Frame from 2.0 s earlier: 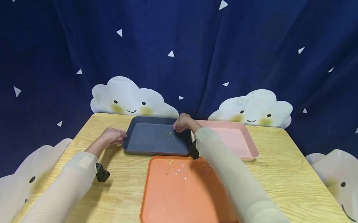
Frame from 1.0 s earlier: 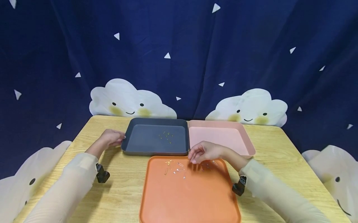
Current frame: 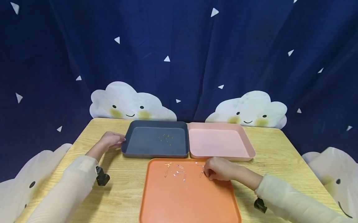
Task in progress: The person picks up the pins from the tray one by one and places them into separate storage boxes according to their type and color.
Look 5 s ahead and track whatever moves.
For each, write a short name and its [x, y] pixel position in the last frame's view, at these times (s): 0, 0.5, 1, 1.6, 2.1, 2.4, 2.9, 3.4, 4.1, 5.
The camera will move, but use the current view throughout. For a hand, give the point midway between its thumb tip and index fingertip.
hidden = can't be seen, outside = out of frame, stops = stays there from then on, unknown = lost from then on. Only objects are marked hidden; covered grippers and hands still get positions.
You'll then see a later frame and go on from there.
gold safety pin: hidden hidden hidden [205, 178] [198, 173] [192, 166] [181, 159] [171, 146] [161, 136] [158, 142]
right hand: [211, 178] [213, 177] [214, 179] [207, 179] [198, 171] [192, 163] [182, 155] [171, 142] [160, 134] [160, 140]

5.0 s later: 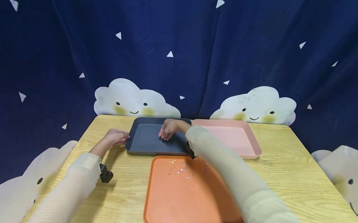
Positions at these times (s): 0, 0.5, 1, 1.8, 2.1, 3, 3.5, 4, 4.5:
gold safety pin: [170, 170] [170, 170] hidden hidden hidden [167, 168] [170, 160] [172, 150] [170, 139]
right hand: [163, 138] [162, 146] [169, 172] [169, 175] [167, 178] [168, 167] [170, 158] [172, 148] [171, 137]

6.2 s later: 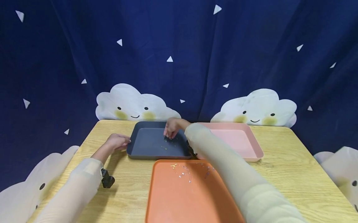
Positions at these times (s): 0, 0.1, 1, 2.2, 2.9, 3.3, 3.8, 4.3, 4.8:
gold safety pin: hidden hidden hidden hidden hidden [169, 181] [167, 183] [171, 172] [173, 155]

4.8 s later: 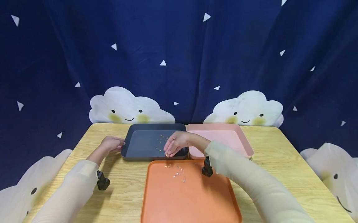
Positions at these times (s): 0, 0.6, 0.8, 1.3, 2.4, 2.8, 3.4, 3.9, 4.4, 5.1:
gold safety pin: [167, 155] [166, 139] [164, 136] [161, 140] hidden hidden hidden hidden hidden hidden
right hand: [168, 152] [168, 138] [167, 134] [164, 137] [164, 161] [171, 171] [168, 178] [167, 174] stops

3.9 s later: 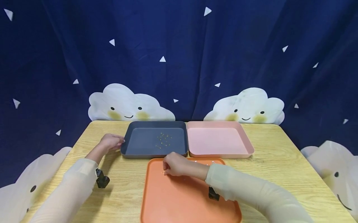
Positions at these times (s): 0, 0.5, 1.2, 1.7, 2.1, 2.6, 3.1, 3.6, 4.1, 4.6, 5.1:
gold safety pin: hidden hidden [163, 174] [164, 174] [164, 169] [166, 157] [168, 143] [167, 132] [166, 135] hidden hidden
right hand: [167, 172] [168, 173] [166, 174] [166, 172] [167, 166] [166, 155] [169, 141] [169, 132] [169, 135] [169, 135] [166, 149]

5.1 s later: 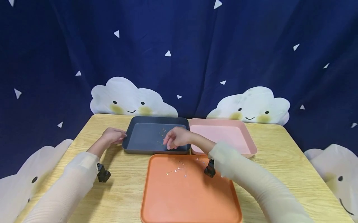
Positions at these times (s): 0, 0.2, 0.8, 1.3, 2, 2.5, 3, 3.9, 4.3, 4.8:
gold safety pin: [168, 173] [168, 173] hidden hidden [167, 176] [161, 192] [162, 188] [162, 180] [162, 172] [166, 159]
right hand: [169, 146] [168, 156] [170, 175] [173, 173] [169, 174] [167, 176] [162, 192] [164, 179] [163, 171] [166, 156]

